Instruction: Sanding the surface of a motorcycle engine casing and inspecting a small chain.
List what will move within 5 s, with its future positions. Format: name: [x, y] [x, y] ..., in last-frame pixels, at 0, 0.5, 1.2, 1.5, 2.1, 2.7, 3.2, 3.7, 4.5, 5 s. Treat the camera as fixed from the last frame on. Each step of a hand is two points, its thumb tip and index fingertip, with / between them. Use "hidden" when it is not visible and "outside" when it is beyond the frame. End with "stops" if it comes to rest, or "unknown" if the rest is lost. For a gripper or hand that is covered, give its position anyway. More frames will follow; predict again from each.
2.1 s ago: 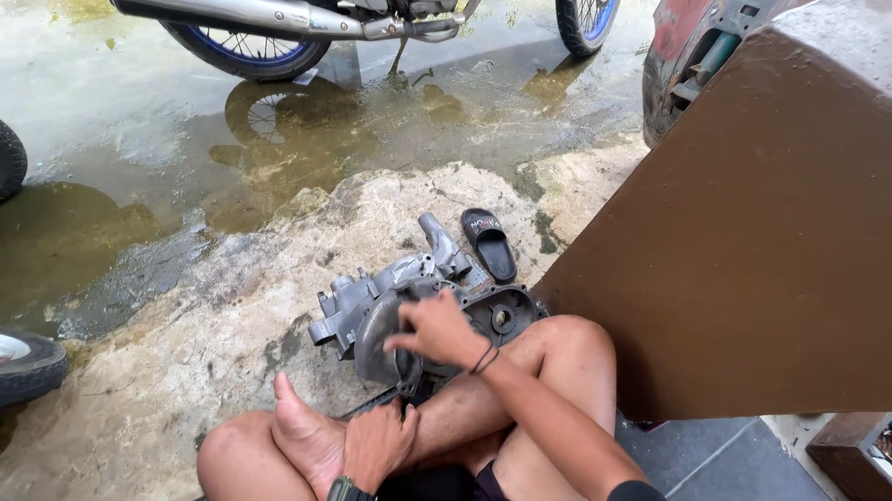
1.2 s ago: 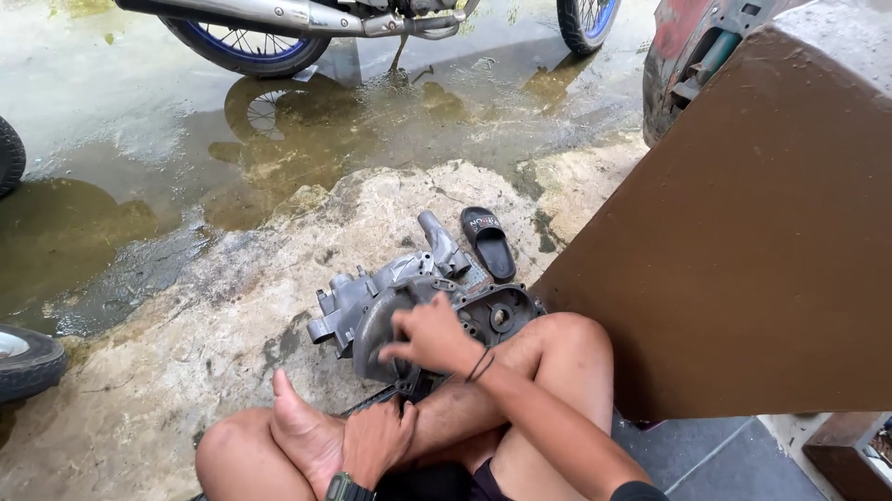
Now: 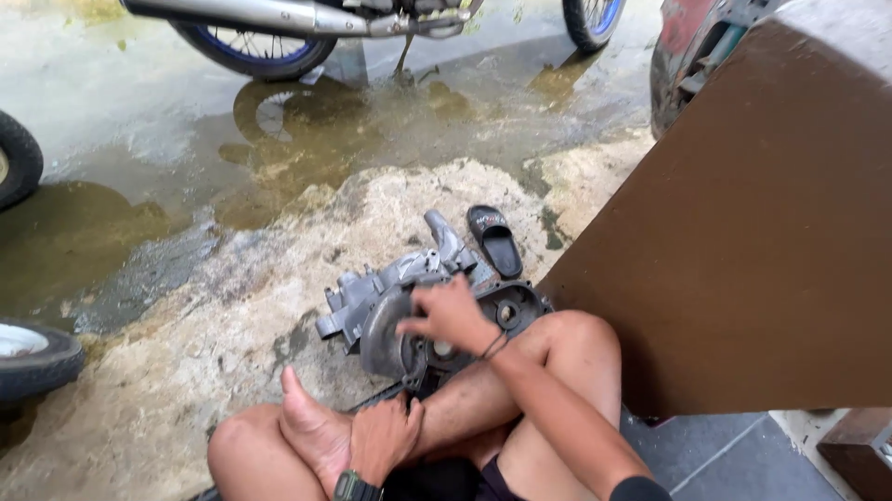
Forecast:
small wire brush with black handle: [417, 306] [407, 324] [404, 341] [407, 332] [409, 322] [404, 352] [404, 331] [416, 308] [403, 343] [397, 341]
right hand: [396, 336]/[421, 322] [391, 345]/[412, 329] [391, 357]/[416, 338] [392, 350]/[414, 331] [391, 343]/[412, 327] [388, 358]/[412, 340] [388, 352]/[413, 333] [391, 334]/[418, 317] [385, 356]/[410, 338] [379, 362]/[404, 340]

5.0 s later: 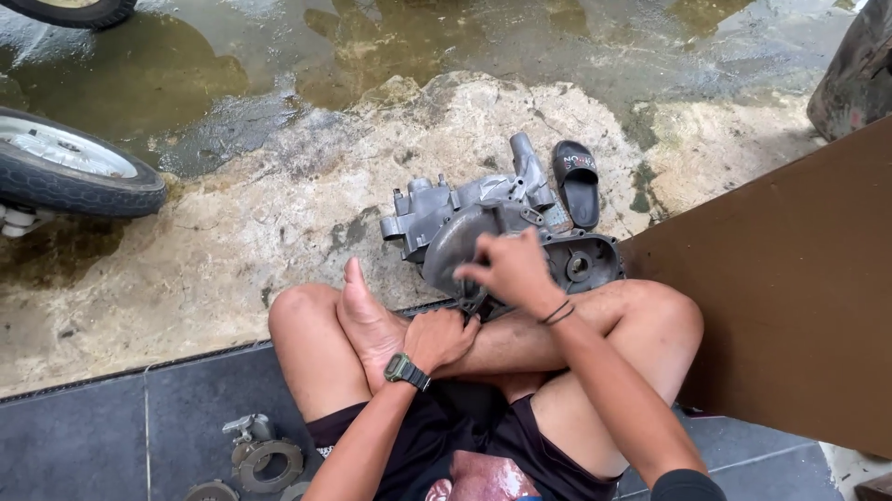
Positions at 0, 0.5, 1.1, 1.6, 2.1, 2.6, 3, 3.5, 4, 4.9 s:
small wire brush with black handle: [477, 259] [504, 227] [472, 252] [506, 213] [458, 273] [491, 234] [497, 223] [466, 267] [471, 261] [466, 260]
right hand: [454, 274]/[482, 261] [473, 243]/[503, 234] [448, 266]/[478, 257] [475, 234]/[506, 231] [441, 273]/[471, 263] [456, 254]/[489, 245] [461, 244]/[493, 236] [455, 273]/[482, 259] [455, 274]/[484, 258] [458, 270]/[485, 253]

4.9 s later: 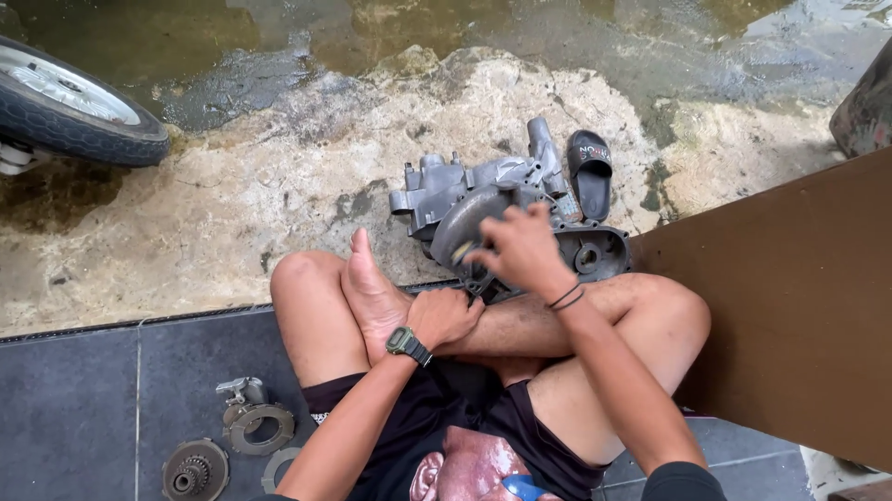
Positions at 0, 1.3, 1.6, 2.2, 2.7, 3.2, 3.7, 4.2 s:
small wire brush with black handle: [478, 246] [489, 252] [488, 249] [487, 246] [485, 229] [486, 228] [476, 250] [462, 278]
left hand: [481, 300]/[454, 317] [458, 275]/[447, 268] [430, 247]/[453, 250] [443, 252]/[463, 253] [442, 251]/[464, 254] [441, 251]/[460, 255] [440, 252]/[459, 257] [440, 253]/[456, 261]
right hand: [469, 256]/[497, 241] [497, 259]/[492, 253] [492, 256]/[490, 243] [485, 246]/[488, 255] [479, 240]/[486, 250] [477, 234]/[486, 245] [469, 252]/[479, 261] [455, 280]/[467, 288]

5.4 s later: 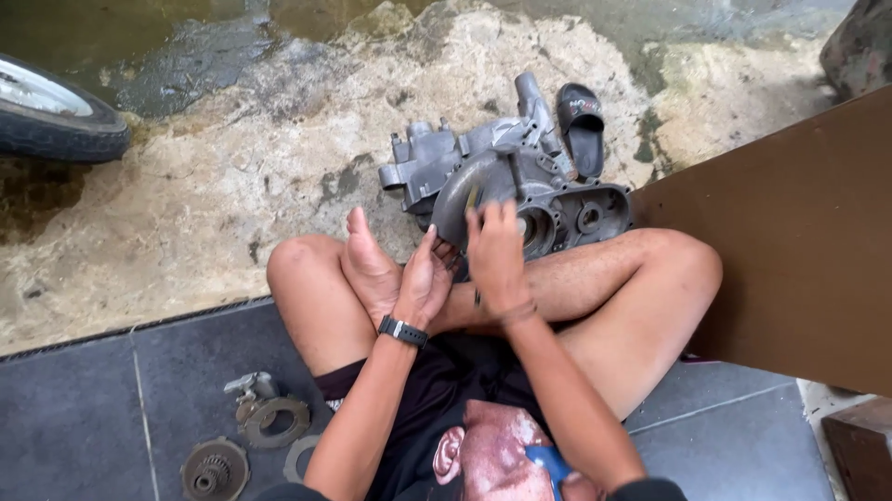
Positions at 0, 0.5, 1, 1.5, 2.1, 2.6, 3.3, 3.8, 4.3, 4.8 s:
small wire brush with black handle: [475, 207] [464, 243] [465, 251] [480, 234] [483, 210] [466, 241] [479, 182] [477, 204] [490, 187] [497, 179]
right hand: [467, 216]/[477, 226] [459, 239]/[472, 247] [460, 258]/[473, 264] [476, 239]/[485, 247] [475, 217]/[482, 232] [462, 239]/[476, 247] [471, 189]/[480, 200] [471, 218]/[480, 228] [480, 201]/[486, 196] [498, 178]/[505, 181]

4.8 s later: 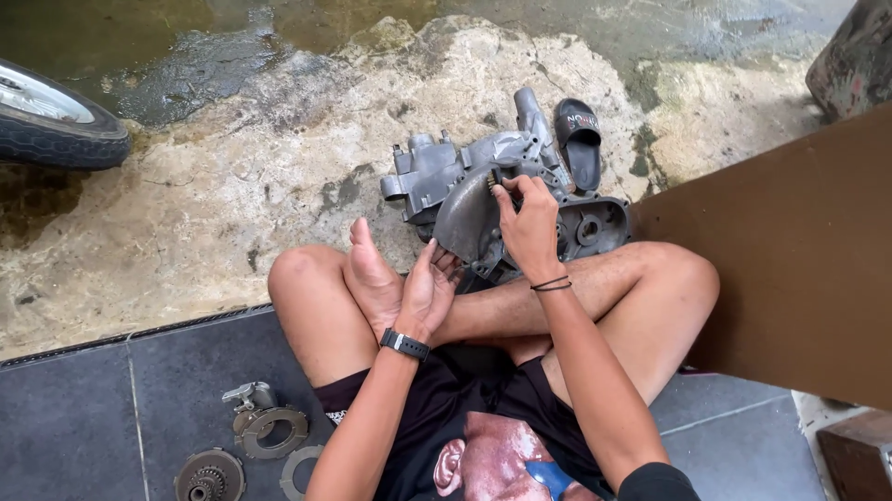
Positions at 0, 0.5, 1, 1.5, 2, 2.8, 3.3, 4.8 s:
small wire brush with black handle: [498, 185] [494, 194] [497, 183] [501, 173] [497, 188] [480, 213] [512, 184] [489, 207]
left hand: [432, 236]/[444, 246] [433, 238]/[455, 237] [435, 238]/[457, 233] [435, 240]/[456, 235] [433, 240]/[454, 235] [432, 242]/[451, 241] [429, 247]/[442, 247] [423, 251]/[441, 247]
right hand: [500, 184]/[505, 187] [482, 206]/[488, 200] [489, 195]/[493, 189] [491, 186]/[496, 181] [488, 192]/[493, 188] [469, 222]/[476, 220] [506, 189]/[509, 186] [469, 233]/[491, 205]

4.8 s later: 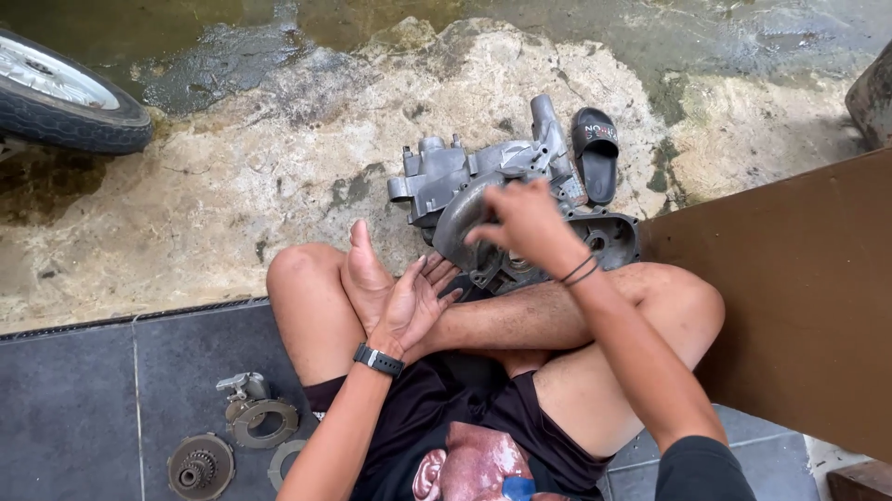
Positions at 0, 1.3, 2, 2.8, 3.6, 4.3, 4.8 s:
small wire brush with black handle: [491, 216] [522, 175] [512, 197] [513, 190] [520, 193] [509, 193] [486, 222]
left hand: [423, 257]/[441, 254] [418, 257]/[438, 253] [414, 252]/[441, 257] [441, 235]/[430, 224] [420, 260]/[402, 226] [471, 302]/[449, 298] [470, 304]/[446, 300]
right hand: [469, 241]/[493, 214] [487, 202]/[515, 186] [485, 220]/[512, 205] [490, 217]/[517, 197] [492, 217]/[522, 203] [478, 219]/[507, 209] [466, 241]/[490, 223]

